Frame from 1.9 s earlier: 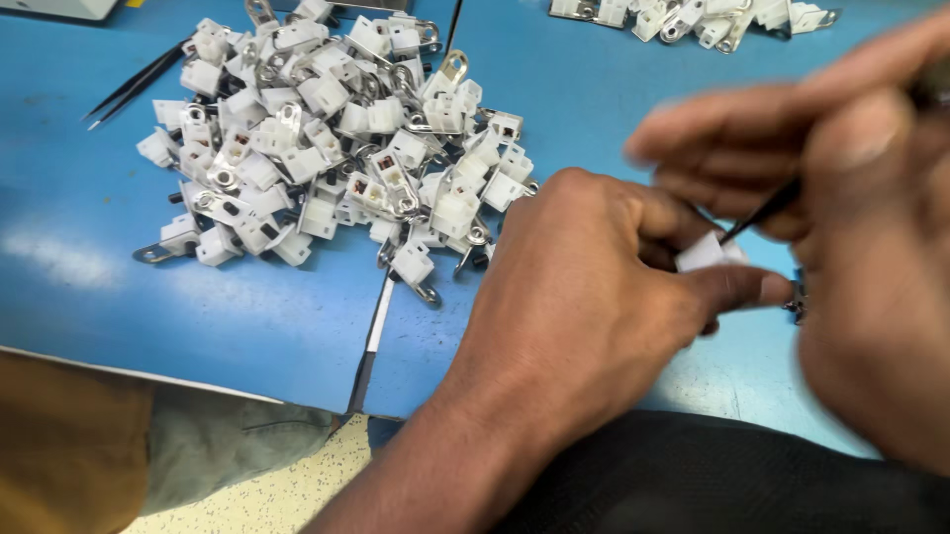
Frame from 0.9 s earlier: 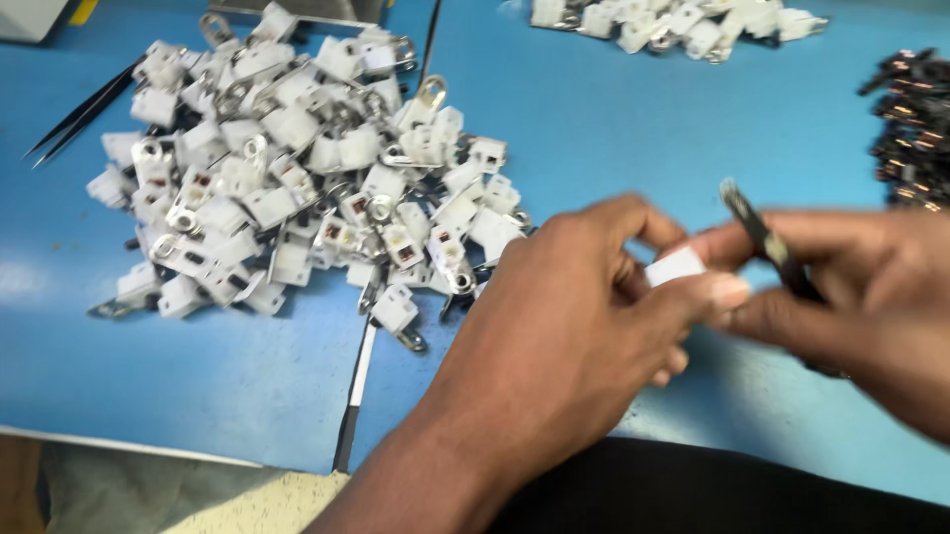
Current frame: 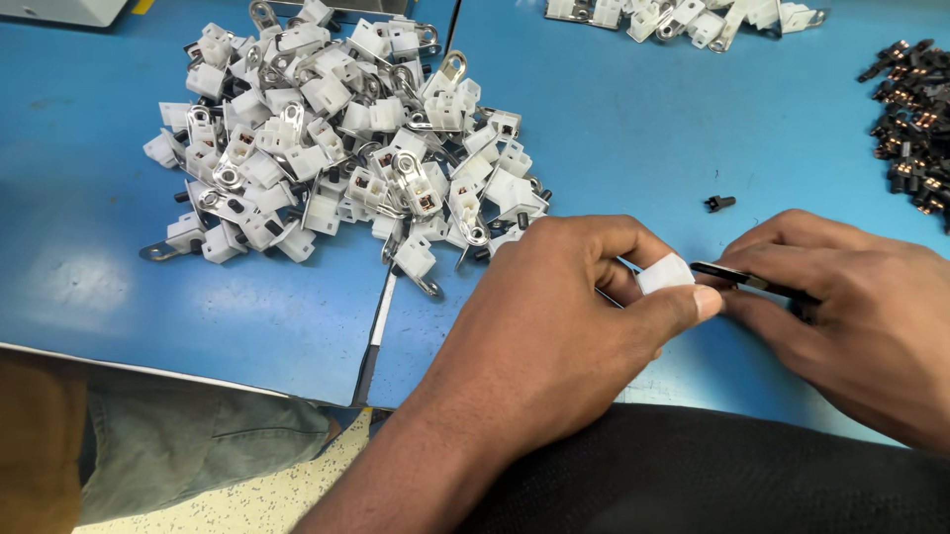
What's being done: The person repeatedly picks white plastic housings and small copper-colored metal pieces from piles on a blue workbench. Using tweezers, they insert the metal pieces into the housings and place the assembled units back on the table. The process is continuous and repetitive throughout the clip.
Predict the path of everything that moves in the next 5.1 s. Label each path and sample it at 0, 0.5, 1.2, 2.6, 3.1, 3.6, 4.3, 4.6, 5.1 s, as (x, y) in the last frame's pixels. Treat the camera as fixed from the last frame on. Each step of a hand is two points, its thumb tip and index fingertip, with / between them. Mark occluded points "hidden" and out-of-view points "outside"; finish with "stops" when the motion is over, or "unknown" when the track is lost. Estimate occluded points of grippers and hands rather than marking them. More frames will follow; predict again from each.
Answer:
black tweezers: (754, 282) (762, 250) (791, 178) (841, 138) (787, 163) (796, 136) (793, 81) (841, 248) (856, 154)
white plastic housing: (665, 276) (670, 262) (661, 236) (680, 243) (687, 236) (673, 220) hidden hidden hidden
white plastic housing: hidden hidden hidden hidden hidden hidden (705, 95) (688, 255) (676, 248)
black plunger with copper contact: hidden hidden (742, 289) (742, 289) (742, 289) (742, 289) (742, 289) (745, 260) (751, 212)
left hand: (706, 306)/(672, 303) (710, 290)/(681, 286) (697, 251)/(668, 251) (724, 273)/(694, 276) (734, 263)/(710, 284) (738, 232)/(699, 240) (665, 183)/(641, 74) (757, 286)/(717, 259) (735, 276)/(700, 258)
right hand: (715, 303)/(712, 274) (731, 278)/(728, 264) (745, 204)/(716, 227) (916, 49)/(828, 48) (889, 82)/(764, 78) (841, 22)/(780, 46) (746, 114)/(748, 131) (763, 264)/(745, 274) (757, 176)/(725, 200)

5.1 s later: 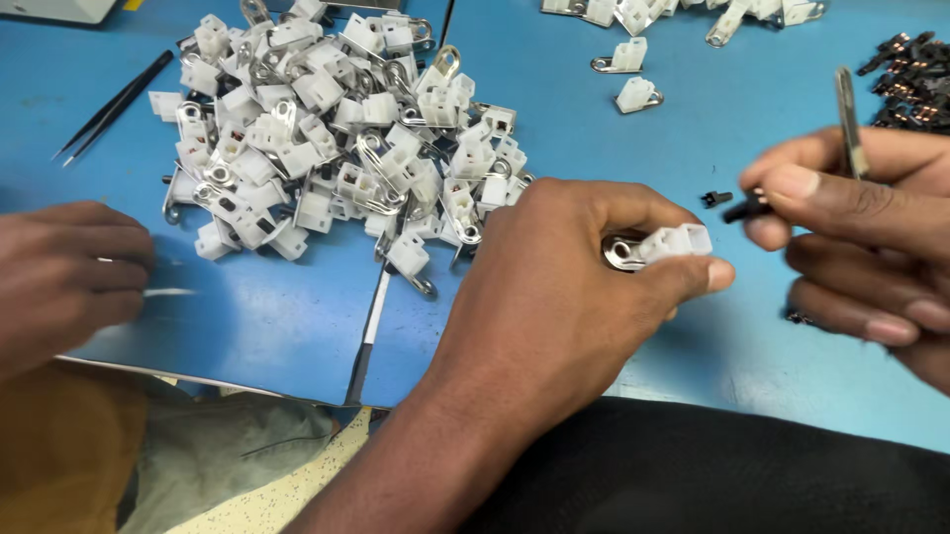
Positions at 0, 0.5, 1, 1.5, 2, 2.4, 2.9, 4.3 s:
black tweezers: (853, 148) (790, 178) (852, 159) (804, 137) (702, 104) outside (874, 239) (834, 266)
white plastic housing: (671, 245) (656, 242) (694, 247) (651, 229) hidden hidden hidden hidden
white plastic housing: (637, 96) (637, 96) (637, 96) (637, 96) (644, 130) (629, 298) (655, 358) (686, 287)
black plunger with copper contact: (747, 208) (736, 222) (724, 239) hidden hidden hidden hidden hidden
black plunger with copper contact: hidden hidden hidden hidden hidden hidden (787, 243) (696, 279)
left hand: (730, 272)/(696, 254) (699, 268)/(669, 247) (759, 281)/(716, 259) (727, 239)/(685, 233) (555, 110)/(473, 54) (689, 326)/(646, 333) (686, 398)/(661, 357) (728, 326)/(697, 301)
right hand: (754, 171)/(722, 196) (725, 221)/(728, 224) outside/(848, 63) (864, 11)/(760, 26) (661, 158)/(671, 150) (890, 293)/(891, 279) (801, 260)/(795, 225) (746, 278)/(700, 275)

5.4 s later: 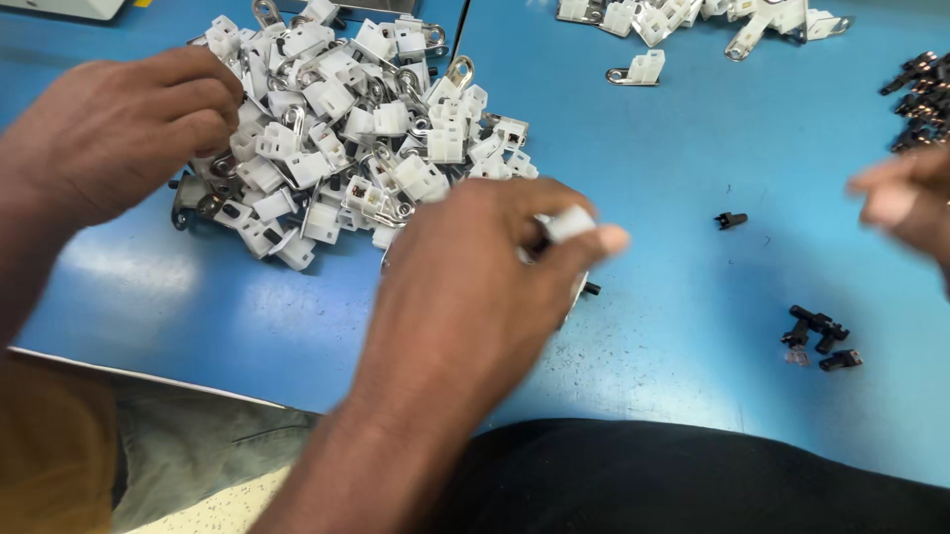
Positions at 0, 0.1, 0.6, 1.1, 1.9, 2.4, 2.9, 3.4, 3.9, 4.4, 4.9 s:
black tweezers: hidden hidden (858, 313) (851, 287) (834, 219) (820, 239) (838, 149) (861, 149) (813, 29) (883, 324) (845, 314)
white plastic housing: (566, 225) (528, 204) hidden hidden hidden hidden hidden hidden hidden hidden hidden
white plastic housing: (643, 68) (643, 68) (667, 147) (691, 229) (671, 248) (649, 252) (697, 244) (541, 145) hidden hidden hidden
white plastic housing: hidden hidden hidden hidden hidden hidden hidden hidden (757, 56) (723, 313) (743, 330)
left hand: (600, 257)/(577, 250) (567, 220)/(534, 210) (642, 78)/(637, 35) (709, 262)/(658, 250) (720, 250)/(670, 263) (687, 264)/(652, 273) (732, 265)/(695, 265) (569, 166)/(545, 152) (431, 135)/(406, 38) (754, 336)/(730, 316) (783, 366)/(734, 337)
right hand: (809, 235)/(797, 217) (795, 323)/(782, 297) (786, 332)/(777, 319) (758, 279)/(758, 266) (726, 229)/(732, 232) (774, 220)/(763, 216) outside/(711, 59) (839, 108)/(824, 113) (774, 83)/(785, 103) (793, 348)/(775, 324) (784, 343)/(802, 336)

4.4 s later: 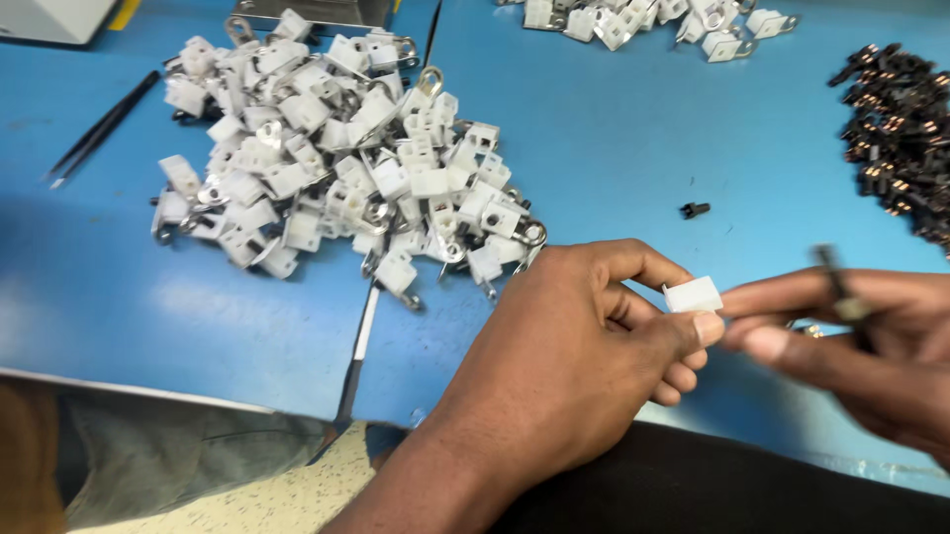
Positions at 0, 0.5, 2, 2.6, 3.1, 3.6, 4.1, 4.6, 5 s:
black tweezers: (846, 301) (814, 295) (688, 302) (795, 18) (792, 160) (793, 304) (913, 231) (876, 291) (842, 243)
white plastic housing: (692, 297) (720, 316) (648, 339) (599, 247) (571, 194) stops
white plastic housing: hidden hidden hidden (765, 26) (692, 170) (688, 292) (759, 277) (748, 285) (776, 292)
black plunger with copper contact: hidden hidden hidden hidden hidden hidden (752, 250) (752, 280) hidden
left hand: (719, 317)/(700, 301) (748, 343)/(705, 321) (703, 386)/(670, 345) (491, 163)/(456, 114) (679, 218)/(631, 236) (710, 316)/(674, 299) (795, 300)/(755, 291) (778, 313)/(740, 294) (813, 320)/(779, 311)
right hand: (766, 329)/(749, 308) (759, 326)/(775, 319) (717, 146)/(621, 171) (732, 50)/(764, 18) (714, 211)/(725, 197) (750, 350)/(762, 334) (788, 257)/(780, 248) (889, 188)/(838, 177) (903, 159)/(783, 168)

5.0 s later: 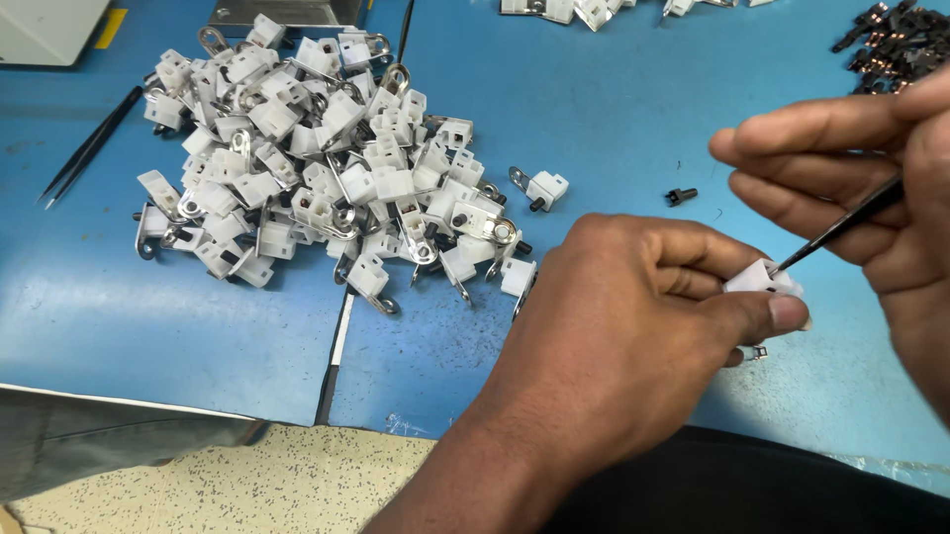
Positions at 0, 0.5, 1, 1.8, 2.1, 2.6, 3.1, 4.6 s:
black tweezers: (843, 224) (821, 250) (890, 270) (869, 241) (861, 235) (908, 219) (849, 273) (839, 293)
white plastic housing: (762, 282) (525, 178) (504, 162) stops
black plastic plunger: hidden (758, 281) (758, 304) (766, 276) (763, 281) (741, 257) hidden hidden
small copper contact: (758, 353) (758, 353) (768, 320) (785, 266) (773, 267) hidden hidden hidden
left hand: (804, 311)/(774, 300) (557, 188)/(539, 152) (773, 326)/(751, 326) (750, 289)/(743, 277) (751, 293)/(743, 278) (726, 272)/(722, 274) (672, 41)/(661, 26) (634, 69)/(591, 19)
right hand: (905, 130)/(780, 146) (757, 278)/(760, 268) (802, 280)/(764, 302) (803, 248)/(762, 274) (806, 250)/(770, 278) (785, 258)/(758, 272) (779, 269)/(790, 262) (770, 268)/(774, 253)

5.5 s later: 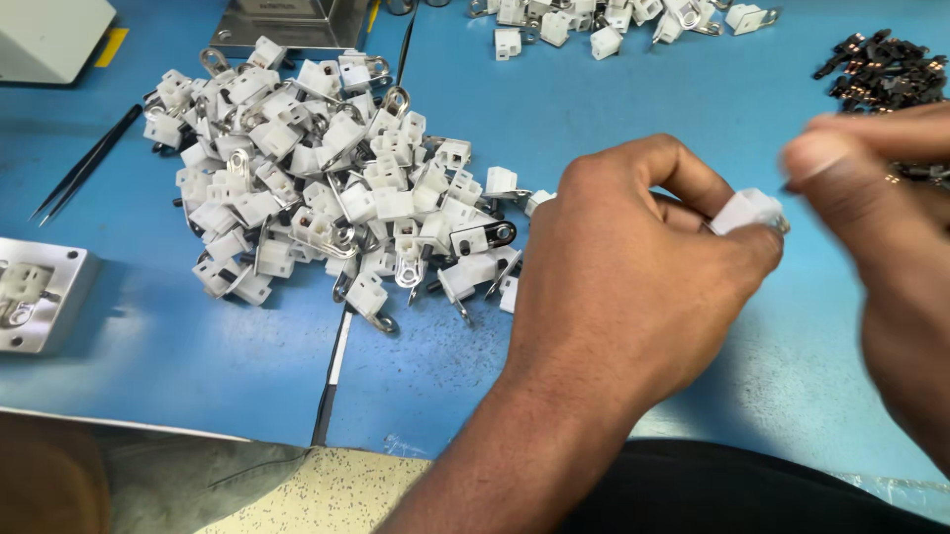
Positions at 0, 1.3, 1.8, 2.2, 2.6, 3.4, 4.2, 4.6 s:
black tweezers: hidden (811, 200) (769, 148) (522, 41) (709, 252) hidden hidden (885, 170)
white plastic housing: (747, 214) (734, 249) (656, 261) hidden hidden hidden hidden hidden
white plastic housing: (508, 43) (508, 43) (508, 43) (511, 52) (656, 287) (661, 320) (661, 353) (661, 353)
black plastic plunger: (672, 216) (672, 216) (672, 216) (672, 216) (672, 216) hidden hidden (739, 216)
left hand: (779, 244)/(731, 243) (773, 275)/(733, 276) (709, 253)/(683, 248) (491, 132)/(438, 90) (693, 291)/(679, 261) (716, 341)/(674, 306) (635, 267)/(650, 270) (731, 185)/(733, 210)
right hand: (813, 154)/(811, 162) (875, 65)/(739, 139) (774, 57)/(734, 50) (503, 60)/(535, 57) (702, 266)/(699, 290) (813, 196)/(810, 188) (851, 214)/(846, 208) (851, 202)/(844, 182)

